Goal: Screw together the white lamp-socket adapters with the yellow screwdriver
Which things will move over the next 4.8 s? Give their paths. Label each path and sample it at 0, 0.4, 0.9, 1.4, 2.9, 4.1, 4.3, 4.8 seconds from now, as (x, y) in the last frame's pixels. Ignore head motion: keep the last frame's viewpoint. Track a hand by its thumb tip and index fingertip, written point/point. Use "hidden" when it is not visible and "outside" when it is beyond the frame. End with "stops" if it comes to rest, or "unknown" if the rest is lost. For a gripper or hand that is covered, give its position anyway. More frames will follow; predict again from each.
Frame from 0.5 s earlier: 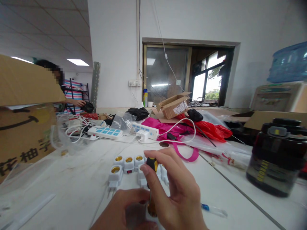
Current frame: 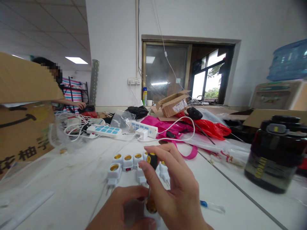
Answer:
right hand: (146, 162)/(144, 151) (143, 164)/(147, 158) (147, 164)/(144, 154) (151, 162)/(143, 152) (140, 165)/(145, 158) (151, 156)/(155, 152) (157, 156)/(151, 151) (147, 163)/(149, 155)

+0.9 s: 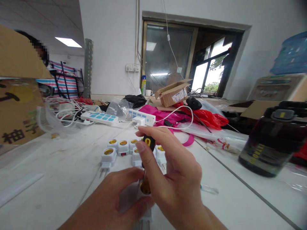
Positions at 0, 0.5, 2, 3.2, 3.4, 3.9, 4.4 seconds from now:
left hand: (151, 196)/(156, 191) (150, 199)/(152, 181) (149, 176)/(151, 184) (149, 181)/(150, 189) (149, 179)/(151, 189) (148, 174)/(150, 184) (150, 193)/(149, 180)
right hand: (143, 145)/(139, 133) (147, 142)/(139, 131) (135, 146)/(141, 138) (148, 136)/(153, 132) (154, 137)/(148, 131) (142, 143)/(145, 135) (153, 140)/(143, 134)

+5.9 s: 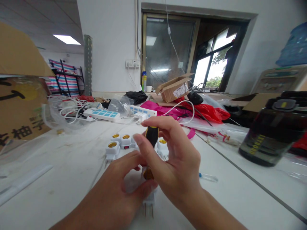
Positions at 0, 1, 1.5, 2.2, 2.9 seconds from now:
left hand: (153, 179)/(153, 167) (155, 178)/(157, 175) (152, 178)/(151, 169) (152, 177)/(152, 169) (150, 179)/(151, 172)
right hand: (140, 135)/(144, 126) (146, 133)/(148, 126) (146, 134)/(139, 126) (146, 131)/(142, 125) (154, 129)/(149, 122)

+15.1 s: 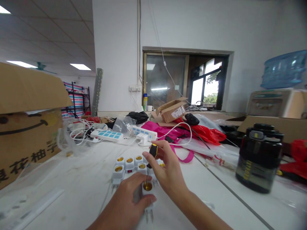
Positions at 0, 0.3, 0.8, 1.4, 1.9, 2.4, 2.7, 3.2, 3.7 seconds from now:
yellow and black screwdriver: (151, 161) (149, 161) (150, 161) (149, 163) (142, 168) (145, 165) (151, 162) stops
left hand: (151, 196)/(152, 183) (152, 198)/(152, 190) (152, 185)/(155, 188) (152, 190)/(154, 184) (153, 189)/(157, 184) (150, 181)/(156, 183) (152, 190)/(153, 183) (152, 191)/(152, 188) (153, 191)/(152, 186)
right hand: (146, 153)/(151, 147) (148, 153)/(149, 145) (150, 153)/(148, 147) (144, 157)/(150, 147) (137, 164)/(140, 153) (140, 161)/(142, 148) (148, 155)/(149, 147) stops

